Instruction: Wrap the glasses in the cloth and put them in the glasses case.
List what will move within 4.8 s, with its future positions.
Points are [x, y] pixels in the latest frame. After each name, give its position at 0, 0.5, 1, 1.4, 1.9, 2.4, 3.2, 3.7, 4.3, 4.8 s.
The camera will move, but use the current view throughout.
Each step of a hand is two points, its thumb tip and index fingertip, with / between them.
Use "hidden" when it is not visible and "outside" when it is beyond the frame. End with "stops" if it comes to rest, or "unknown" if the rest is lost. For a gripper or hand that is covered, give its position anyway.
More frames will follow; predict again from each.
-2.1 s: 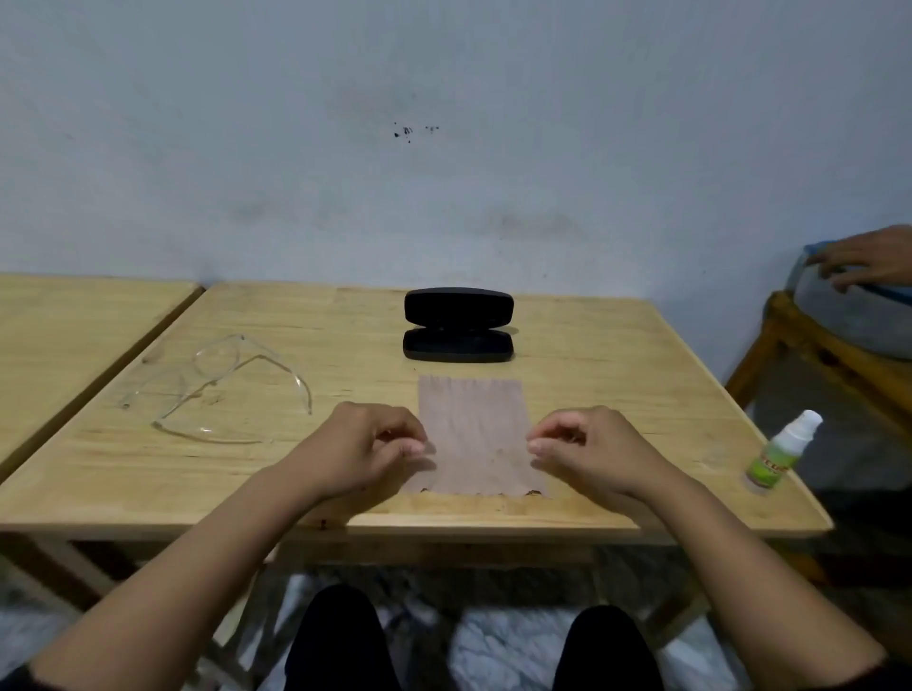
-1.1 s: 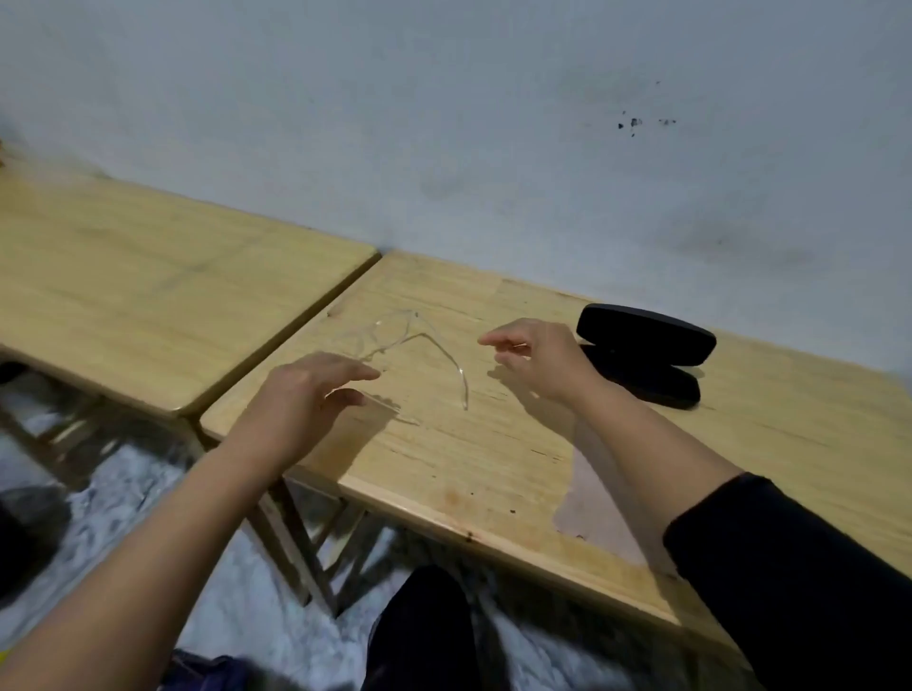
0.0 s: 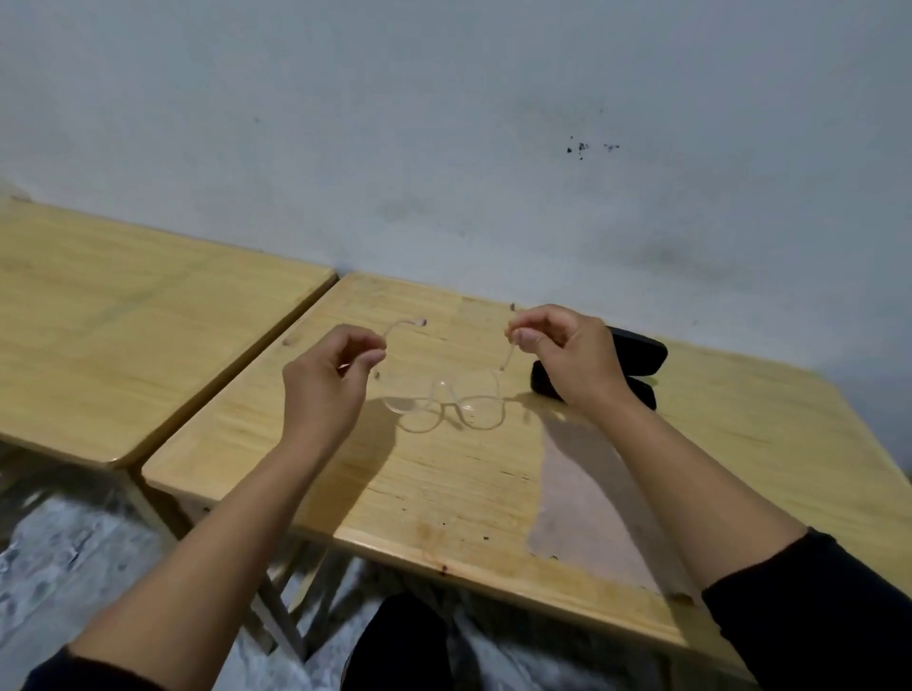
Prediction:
clear-framed glasses: [447, 395] [610, 465] [610, 486] [608, 485] [611, 471] stops
pink cleaning cloth: [598, 506] [598, 506] [598, 506] [598, 506] [598, 506] [598, 502] [607, 477] [610, 476] [597, 474] [609, 470]
left hand: [378, 349]/[382, 342] [557, 405]/[566, 402] [565, 429]/[573, 424] [564, 430]/[574, 427] [548, 440]/[554, 424] [533, 551]/[549, 541] [560, 457]/[564, 459] [533, 438]/[537, 434] [550, 419]/[548, 413] [545, 415]/[558, 428]
right hand: [518, 334]/[507, 328] [718, 430]/[718, 426] [724, 463]/[724, 453] [721, 461]/[721, 454] [729, 488]/[729, 461] [676, 594]/[664, 573] [684, 496]/[676, 492] [703, 498]/[702, 486] [649, 446]/[648, 440] [682, 449]/[674, 457]

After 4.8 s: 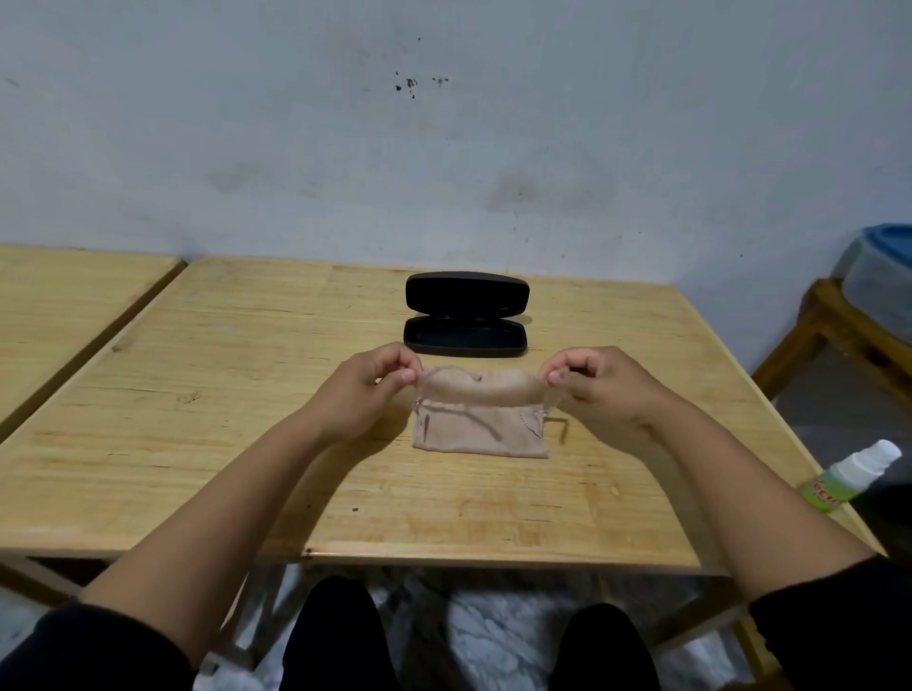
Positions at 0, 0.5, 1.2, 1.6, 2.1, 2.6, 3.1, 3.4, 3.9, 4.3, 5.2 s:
clear-framed glasses: [482, 407] [482, 407] [482, 407] [482, 407] [482, 407] [482, 407] [478, 413] [473, 412] [486, 416] [480, 420] [471, 302]
pink cleaning cloth: [482, 413] [481, 429] [483, 431] [481, 431] [478, 438] [476, 439] [474, 444] [475, 442] [485, 448] [480, 451] [470, 327]
left hand: [410, 371]/[422, 382] [401, 382]/[401, 374] [438, 411]/[437, 405] [430, 409]/[433, 402] [421, 437]/[426, 426] [421, 443]/[418, 436] [410, 401]/[412, 389] [412, 398]/[420, 392] [446, 410]/[456, 397] [444, 423]/[444, 406] [441, 301]/[442, 292]
right hand: [544, 379]/[536, 387] [569, 408]/[560, 406] [529, 432]/[528, 430] [520, 438]/[521, 431] [536, 437]/[531, 441] [533, 439]/[533, 441] [554, 401]/[545, 393] [528, 410]/[523, 406] [529, 415]/[524, 410] [513, 426]/[513, 404] [505, 303]/[503, 302]

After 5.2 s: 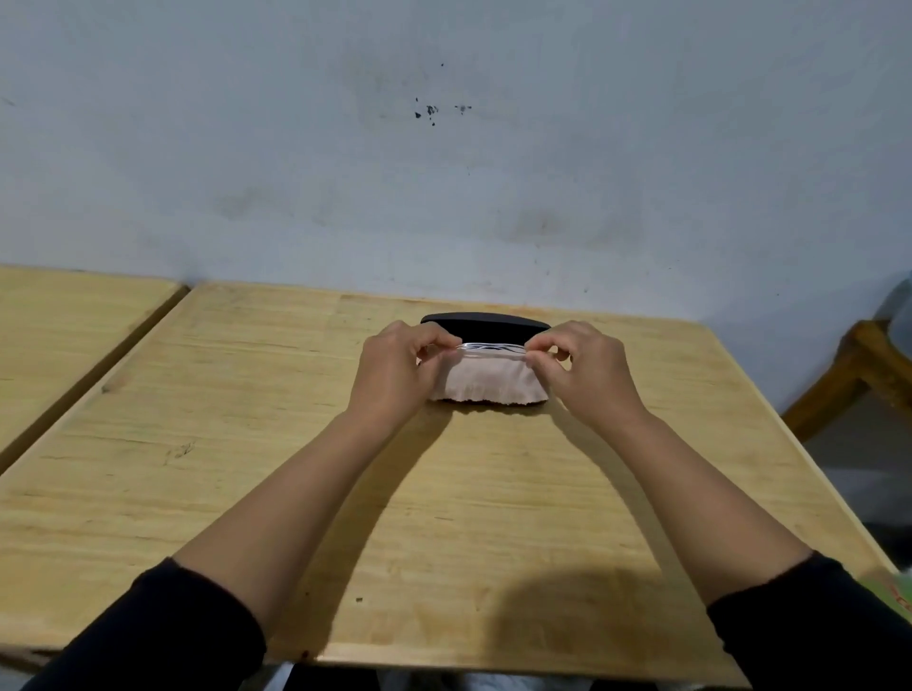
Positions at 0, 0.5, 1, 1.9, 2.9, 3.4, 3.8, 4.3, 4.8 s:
clear-framed glasses: [492, 350] [487, 355] [483, 360] [482, 366] [482, 366] hidden hidden hidden hidden
black glasses case: [486, 339] [486, 339] [486, 339] [484, 360] [484, 369] [483, 376] [478, 340] [475, 304] [476, 304]
left hand: [459, 351]/[460, 340] [452, 353]/[458, 344] [449, 353]/[454, 350] [445, 403]/[422, 327] [443, 400]/[425, 335] [441, 400]/[428, 347] [435, 357]/[416, 310] [435, 312]/[419, 275] [440, 316]/[429, 291]
right hand: [529, 353]/[527, 352] [523, 358]/[520, 358] [516, 361]/[511, 359] [551, 330]/[547, 321] [553, 363]/[548, 347] [542, 390]/[547, 363] [532, 345]/[544, 324] [519, 314]/[531, 298] [519, 319]/[528, 294]

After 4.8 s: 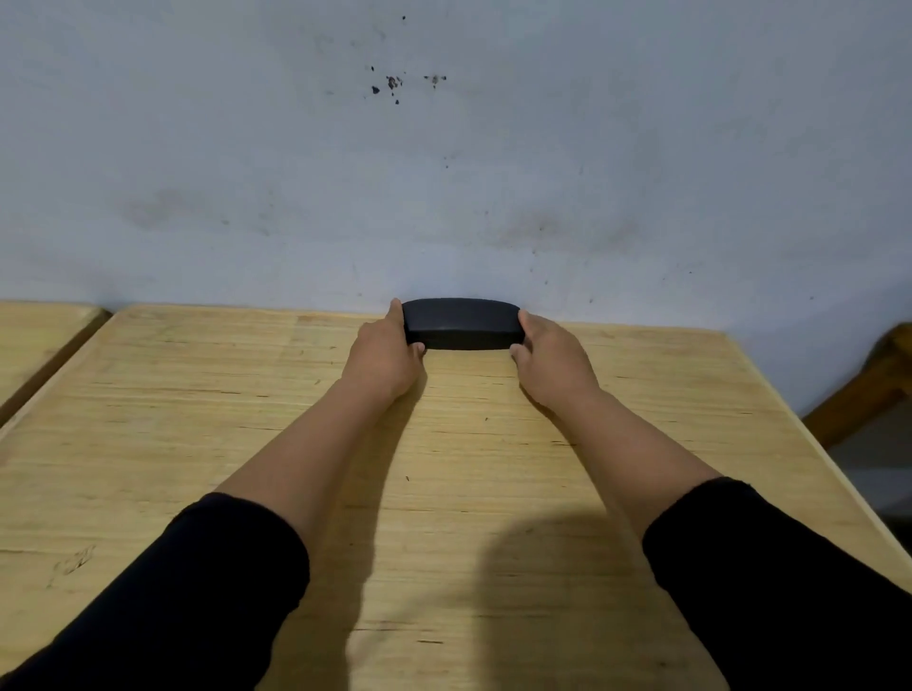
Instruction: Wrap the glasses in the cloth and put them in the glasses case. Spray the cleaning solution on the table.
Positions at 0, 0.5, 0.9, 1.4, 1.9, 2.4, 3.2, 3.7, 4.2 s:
black glasses case: [462, 323] [487, 361] stops
green-labelled spray bottle: outside outside outside outside outside outside outside outside [662, 399]
small clear bottle cap: hidden hidden hidden outside outside outside outside outside [728, 398]
left hand: [419, 341]/[404, 309] [439, 309]/[412, 292] [600, 287]/[536, 239] outside outside/[902, 623] outside outside [736, 527]/[690, 474] [510, 432]/[475, 397]
right hand: [514, 342]/[524, 308] [551, 347]/[561, 308] [769, 353]/[796, 282] outside outside outside outside outside [680, 423]/[694, 352]

